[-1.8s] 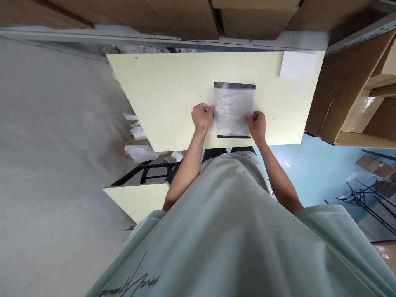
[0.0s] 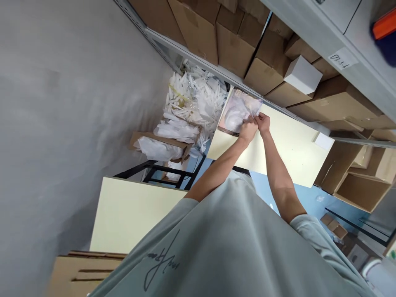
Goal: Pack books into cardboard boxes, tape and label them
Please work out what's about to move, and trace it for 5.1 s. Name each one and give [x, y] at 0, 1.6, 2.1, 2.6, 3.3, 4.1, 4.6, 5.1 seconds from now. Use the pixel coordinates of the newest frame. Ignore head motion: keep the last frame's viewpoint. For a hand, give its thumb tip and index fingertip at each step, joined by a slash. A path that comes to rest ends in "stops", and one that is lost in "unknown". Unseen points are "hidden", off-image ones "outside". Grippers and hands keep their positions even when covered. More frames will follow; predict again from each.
small cardboard box with white label: hidden outside outside outside outside [289, 168] [293, 149] [301, 154]
left hand: [252, 125]/[254, 118] [142, 296]/outside unknown

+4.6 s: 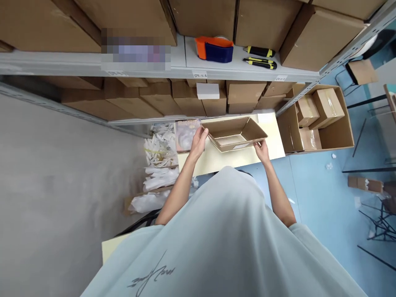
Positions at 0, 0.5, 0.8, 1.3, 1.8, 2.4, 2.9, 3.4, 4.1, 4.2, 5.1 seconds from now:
right hand: [253, 141]/[255, 137] [259, 129]/[259, 129] [260, 126]/[257, 126] [252, 128]/[250, 135] [252, 119]/[255, 113] [252, 122]/[252, 125] [247, 125]/[248, 127] [247, 125]/[248, 128] [231, 123]/[230, 121] [201, 137]/[200, 134] [193, 147]/[197, 141]

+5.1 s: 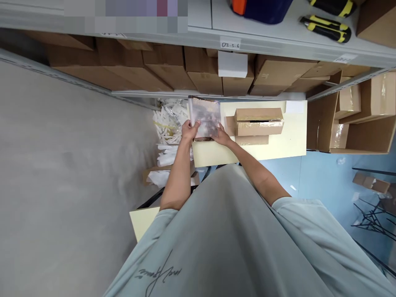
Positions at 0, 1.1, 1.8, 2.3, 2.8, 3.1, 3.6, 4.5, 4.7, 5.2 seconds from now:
book in translucent white wrapping: [205, 119] [301, 84] [267, 107] [208, 121] [207, 127] stops
small cardboard box with white label: [257, 124] [256, 123] [260, 128] [259, 121] [259, 121] [259, 121] [268, 119] [167, 290] [167, 285] [155, 272]
left hand: [203, 118]/[198, 123] [247, 124]/[239, 113] [252, 123]/[238, 115] [202, 130]/[196, 125] unknown
right hand: [209, 135]/[213, 128] [305, 103]/[303, 91] [266, 113]/[269, 104] [210, 124]/[215, 120] [216, 139]/[222, 139] [258, 144]/[261, 149] [297, 112]/[281, 117] [176, 248]/[183, 232] [176, 248]/[176, 236] [167, 236]/[169, 229]

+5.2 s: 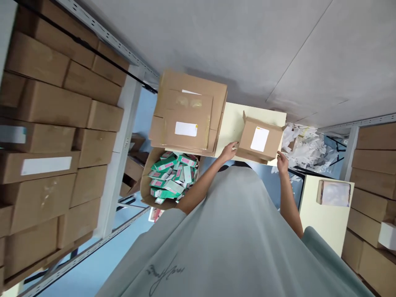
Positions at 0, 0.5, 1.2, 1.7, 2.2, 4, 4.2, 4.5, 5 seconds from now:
small cardboard box with white label: [260, 139] [282, 156] stops
larger long cardboard box with white label: hidden [202, 89] [192, 110] [237, 87] [343, 209] outside outside [370, 281] [370, 281]
flattened cardboard box with white label: [186, 120] [183, 121] [155, 104] [163, 112] [191, 143] hidden hidden hidden hidden
left hand: [236, 149]/[238, 142] [206, 139]/[196, 128] [158, 129]/[155, 131] [174, 136]/[174, 133] [249, 149]/[252, 156] unknown
right hand: [279, 153]/[278, 152] [214, 135]/[213, 135] [202, 127]/[207, 132] [257, 136]/[263, 138] [318, 265]/[310, 255] outside outside outside outside

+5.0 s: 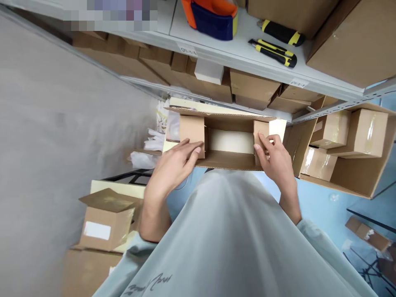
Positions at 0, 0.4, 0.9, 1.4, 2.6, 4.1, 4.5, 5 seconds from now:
larger long cardboard box with white label: [224, 140] [216, 135] [201, 142] [209, 143] [216, 138] [187, 143] stops
orange and blue tape dispenser: [210, 17] [210, 17] [210, 17] [210, 17] [210, 17] [172, 15] [150, 67] [142, 122]
left hand: [200, 150]/[205, 144] [195, 139]/[200, 141] [186, 128]/[186, 120] [191, 136]/[187, 108] [194, 130]/[189, 104] [176, 74]/[176, 62] [141, 111]/[149, 109] outside
right hand: [255, 145]/[254, 133] [265, 126]/[255, 137] [281, 131]/[277, 127] [258, 141]/[266, 130] [256, 136]/[275, 121] [154, 41]/[174, 39] [124, 102]/[158, 96] [131, 153]/[151, 142]

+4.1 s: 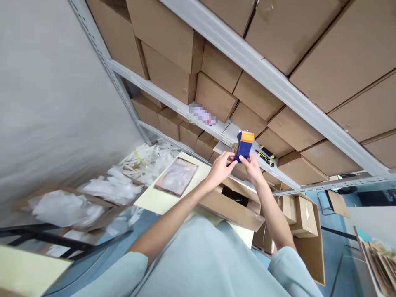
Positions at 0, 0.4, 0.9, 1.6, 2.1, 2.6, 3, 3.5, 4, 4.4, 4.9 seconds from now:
larger long cardboard box with white label: [234, 203] [234, 203] [234, 203] [234, 203] [234, 203] [234, 203] [234, 203] [234, 203] [225, 193] [232, 196] [250, 197]
orange and blue tape dispenser: [244, 146] [242, 163] [229, 180] [241, 193] [250, 191] [249, 193] [241, 198] [236, 196] [237, 196] [237, 199] [282, 224]
left hand: [235, 161]/[236, 157] [230, 175]/[231, 175] [214, 169]/[215, 159] [213, 162]/[210, 165] [205, 181]/[203, 184] [205, 182]/[202, 185] [202, 181]/[199, 185] [198, 180]/[196, 184] [205, 184]/[204, 182] [218, 186]/[213, 178] [223, 186]/[217, 182]
right hand: [238, 152]/[237, 149] [234, 172]/[232, 169] [224, 193]/[225, 190] [245, 205]/[247, 205] [254, 198]/[257, 200] [252, 199]/[254, 203] [245, 206]/[248, 207] [238, 204]/[241, 205] [237, 205]/[242, 206] [239, 207]/[244, 209] [288, 230]/[290, 234]

